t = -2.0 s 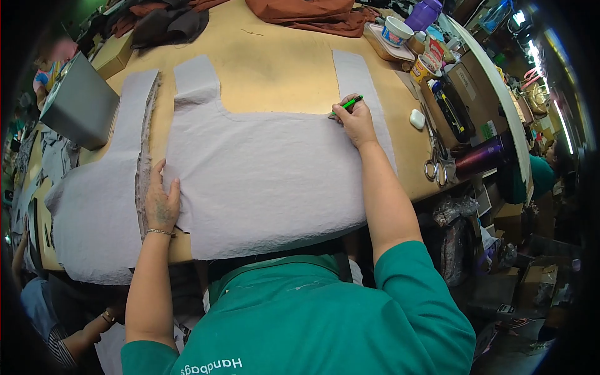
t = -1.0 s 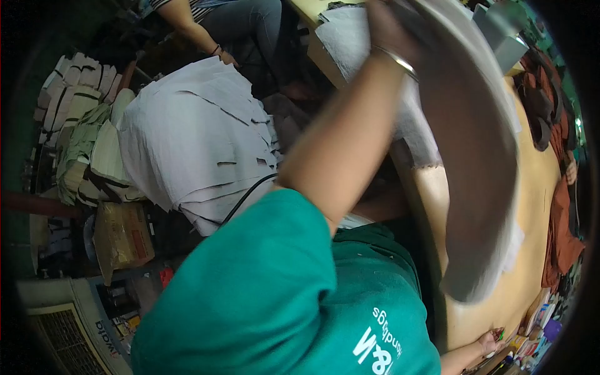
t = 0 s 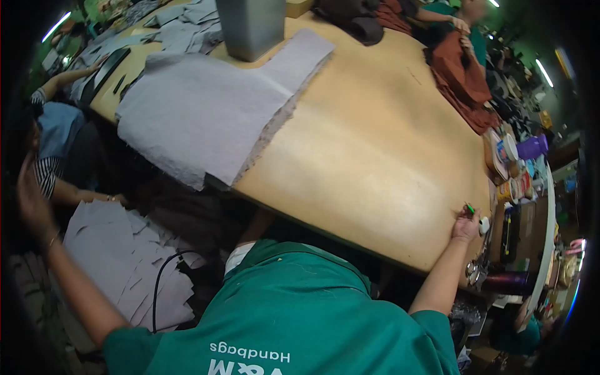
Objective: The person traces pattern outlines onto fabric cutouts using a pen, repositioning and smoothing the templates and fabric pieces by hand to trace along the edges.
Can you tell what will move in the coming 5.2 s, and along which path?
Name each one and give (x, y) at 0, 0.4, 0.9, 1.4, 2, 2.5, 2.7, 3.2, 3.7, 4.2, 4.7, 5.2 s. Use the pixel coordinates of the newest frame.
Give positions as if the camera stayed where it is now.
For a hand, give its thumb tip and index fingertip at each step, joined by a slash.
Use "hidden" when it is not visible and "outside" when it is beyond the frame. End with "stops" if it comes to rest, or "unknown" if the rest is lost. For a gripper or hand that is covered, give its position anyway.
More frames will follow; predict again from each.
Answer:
green pen: (470, 209) (465, 226) (467, 223) (464, 228) (471, 233) (472, 237) (473, 238) (473, 238) (478, 237) (464, 164) (464, 138) (441, 186)
lavender fabric cutout: (197, 112) (189, 106) (183, 92) (252, 81) (399, 197) (397, 201) (398, 200) (401, 198) (396, 201) (383, 198) (386, 198) (391, 194)
left hand: (32, 172)/(31, 156) (297, 91)/(286, 86) (272, 59)/(266, 60) (384, 42)/(381, 46) (418, 189)/(411, 173) (329, 94)/(329, 82) (336, 94)/(332, 79) (370, 60)/(365, 52) (361, 142)/(365, 121) (356, 141)/(358, 117) stops
right hand: (480, 209)/(473, 207) (473, 223)/(467, 221) (475, 223)/(469, 219) (476, 224)/(468, 225) (466, 235)/(474, 231) (468, 238)/(474, 235) (468, 238)/(474, 237) (468, 238)/(474, 237) (469, 237)/(481, 233) (463, 166)/(466, 158) (462, 140)/(463, 135) (443, 191)/(444, 183)

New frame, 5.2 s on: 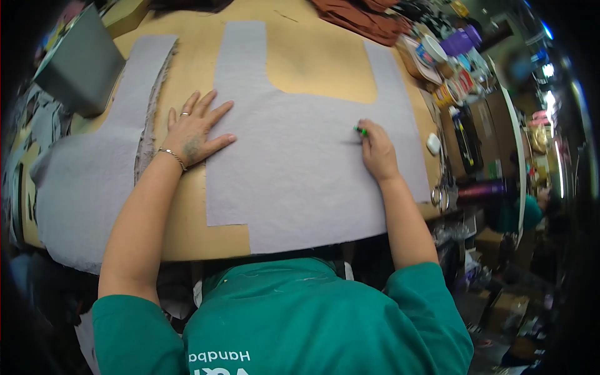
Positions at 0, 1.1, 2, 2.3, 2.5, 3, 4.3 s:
green pen: (362, 131) hidden hidden hidden hidden (424, 196) (421, 171)
lavender fabric cutout: (305, 169) (313, 159) (313, 173) (267, 237) stops
cardboard bag pattern template: (514, 145) (513, 145) (543, 186) (499, 172) (393, 189) (305, 189) (305, 162)
left hand: (232, 140)/(227, 105) (331, 229)/(333, 179) (283, 201)/(279, 161) (209, 127)/(208, 102) (134, 93)/(196, 83) (201, 160)/(177, 147) (211, 123)/(195, 119)
right hand: (367, 136)/(363, 127) (521, 224)/(520, 213) (542, 288)/(545, 281) (538, 285)/(540, 270) (504, 256)/(501, 241) (411, 199)/(407, 192) (403, 172)/(415, 173)

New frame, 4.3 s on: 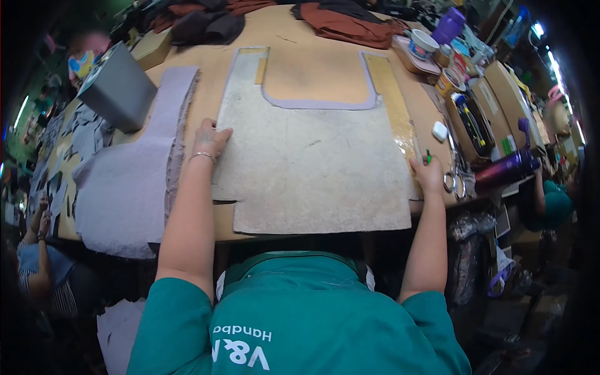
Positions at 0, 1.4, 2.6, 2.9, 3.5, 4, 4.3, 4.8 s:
green pen: (428, 157) (423, 158) (433, 157) (434, 156) (438, 160) (436, 162) (436, 157) (450, 137)
left hand: (229, 131)/(216, 130) (227, 157)/(216, 141) (233, 151)/(216, 143) (231, 168)/(209, 163) (240, 150)/(220, 153) (232, 155)/(211, 152) (221, 214)/(218, 180) (239, 220)/(244, 176)
right hand: (410, 160)/(424, 161) (407, 163)/(421, 154) (418, 157)/(425, 158) (424, 159)/(430, 157) (426, 164)/(432, 162) (423, 164)/(429, 162) (424, 161)/(429, 160) (442, 147)/(443, 143)

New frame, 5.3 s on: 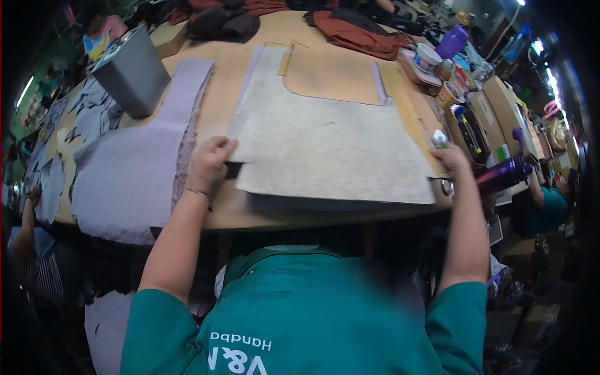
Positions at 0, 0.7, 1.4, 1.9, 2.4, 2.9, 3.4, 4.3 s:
green pen: (442, 144) (431, 148) (509, 153) hidden hidden hidden hidden (510, 182)
lavender fabric cutout: (248, 80) (248, 80) (242, 119) (323, 148) (315, 147) (320, 146) (324, 139) (322, 95)
cardboard bag pattern template: (337, 145) (336, 149) (366, 155) (494, 244) (494, 210) (531, 178) (526, 195) (376, 128)
left hand: (221, 159)/(234, 144) (231, 142)/(224, 133) (221, 152)/(224, 139) (342, 176)/(342, 147) (361, 188)/(363, 159) (367, 168)/(363, 143) (368, 153)/(364, 130) (253, 91)/(255, 84)
right hand: (429, 150)/(433, 148) (416, 146)/(417, 151) (497, 165)/(486, 147) (552, 294)/(554, 285) (552, 285)/(553, 280) (555, 286)/(557, 282) (548, 303)/(551, 300) (495, 172)/(498, 160)

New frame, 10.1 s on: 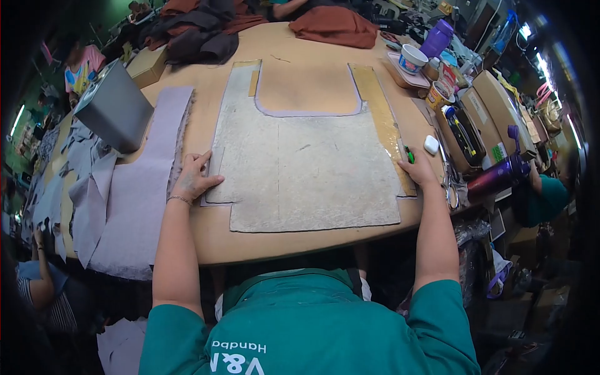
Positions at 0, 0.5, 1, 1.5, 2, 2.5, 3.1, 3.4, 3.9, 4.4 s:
green pen: (410, 156) (409, 154) (410, 154) (408, 155) (408, 155) (412, 154) (412, 155) (411, 155) (412, 156) (431, 151)
right hand: (399, 162)/(406, 148) (398, 161)/(405, 148) (398, 161)/(405, 149) (397, 163)/(404, 149) (396, 162)/(404, 149) (399, 160)/(406, 147) (401, 161)/(407, 148) (400, 162)/(405, 150) (400, 163)/(408, 148) (420, 152)/(419, 150)

